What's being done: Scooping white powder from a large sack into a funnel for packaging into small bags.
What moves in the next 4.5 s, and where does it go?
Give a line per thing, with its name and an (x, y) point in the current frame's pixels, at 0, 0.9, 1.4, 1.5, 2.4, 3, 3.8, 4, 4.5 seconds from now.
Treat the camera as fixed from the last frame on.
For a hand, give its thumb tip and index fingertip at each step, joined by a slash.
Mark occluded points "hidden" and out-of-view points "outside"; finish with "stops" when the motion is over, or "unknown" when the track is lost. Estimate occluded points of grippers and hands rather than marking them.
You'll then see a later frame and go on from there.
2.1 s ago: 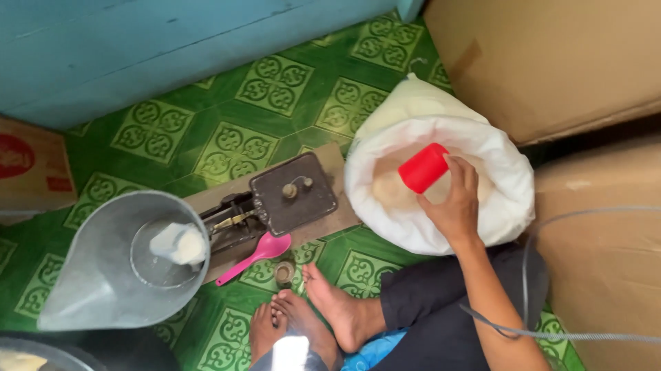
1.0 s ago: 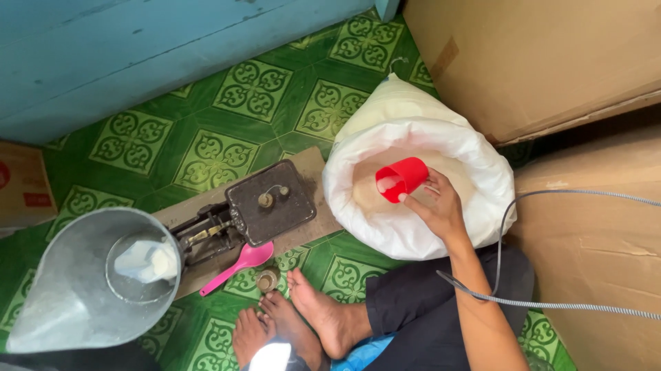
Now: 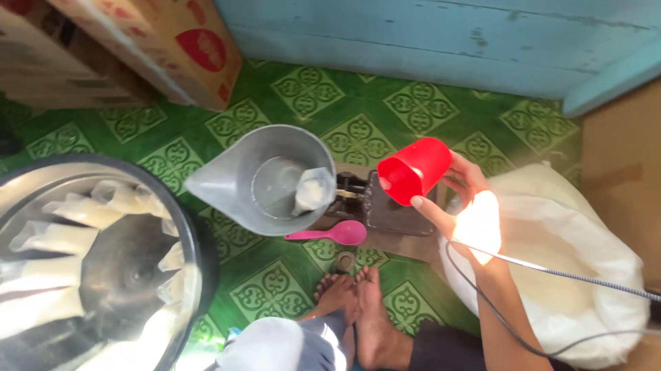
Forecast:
red plastic cup: (414, 171) (322, 158) (336, 155) (354, 157) (544, 243) (564, 282) (557, 266) (546, 260) (528, 258)
left hand: (360, 300)/(360, 285) (363, 305)/(366, 284) (363, 272)/(351, 281) (356, 274)/(345, 276) (370, 271)/(370, 270) (522, 261)/(526, 252) (505, 265)/(496, 262) (477, 279)/(466, 277) (387, 309)/(382, 307)
right hand: (418, 205)/(443, 155) (329, 196)/(344, 135) (329, 191)/(361, 136) (350, 192)/(383, 143) (535, 260)/(566, 249) (547, 294)/(590, 297) (533, 282)/(584, 272) (523, 275)/(572, 262) (518, 274)/(547, 263)

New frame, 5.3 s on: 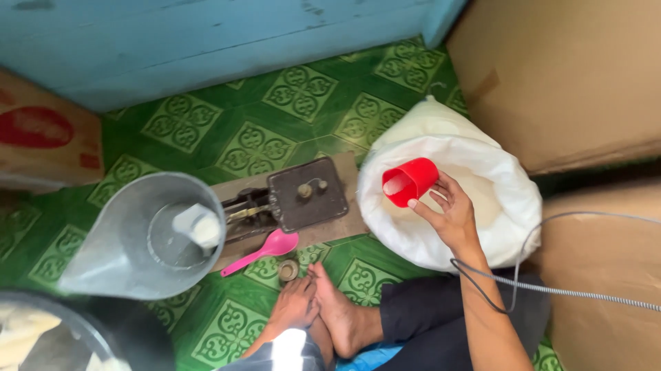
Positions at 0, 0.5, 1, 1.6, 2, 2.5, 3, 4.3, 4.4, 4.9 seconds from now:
red plastic cup: (410, 181) (288, 183) (187, 202) (160, 213) (158, 215) (168, 207) (274, 189) (435, 195) (437, 195) (441, 193)
left hand: (316, 299)/(316, 283) (310, 306)/(309, 294) (299, 306)/(301, 295) (297, 307)/(297, 301) (295, 306)/(294, 302) (296, 306)/(298, 299) (306, 302)/(306, 288) (316, 305)/(314, 298) stops
right hand: (414, 207)/(432, 174) (303, 214)/(308, 162) (207, 238)/(199, 174) (187, 245)/(164, 184) (185, 247)/(162, 186) (192, 242)/(180, 180) (290, 219)/(295, 167) (424, 214)/(453, 188) (424, 211)/(454, 192) (442, 213)/(463, 191)

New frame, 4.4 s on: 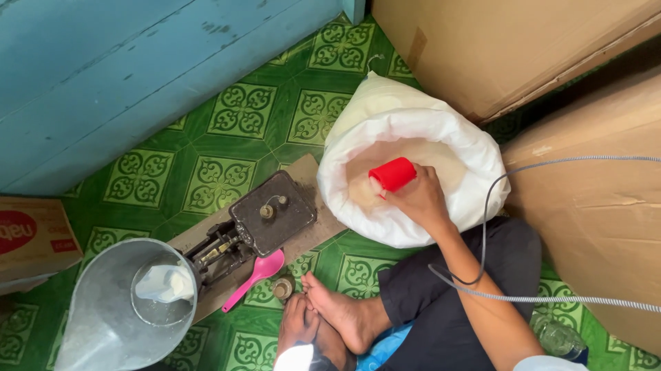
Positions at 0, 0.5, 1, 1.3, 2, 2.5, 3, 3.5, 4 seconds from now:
red plastic cup: (393, 175) (394, 173) (327, 190) (233, 226) (92, 306) (87, 304) (201, 238) (379, 168) (372, 183)
left hand: (316, 315)/(311, 308) (314, 315)/(309, 311) (311, 315)/(306, 309) (307, 320)/(301, 311) (294, 327)/(289, 327) (286, 332)/(284, 328) (300, 321)/(296, 311) (304, 321)/(299, 316) (307, 316)/(304, 312)
right hand: (384, 196)/(408, 166) (399, 194)/(415, 164) (338, 213)/(345, 173) (257, 251)/(244, 200) (132, 327)/(82, 278) (125, 327)/(78, 278) (218, 262)/(214, 214) (370, 195)/(397, 157) (370, 206)/(384, 170)

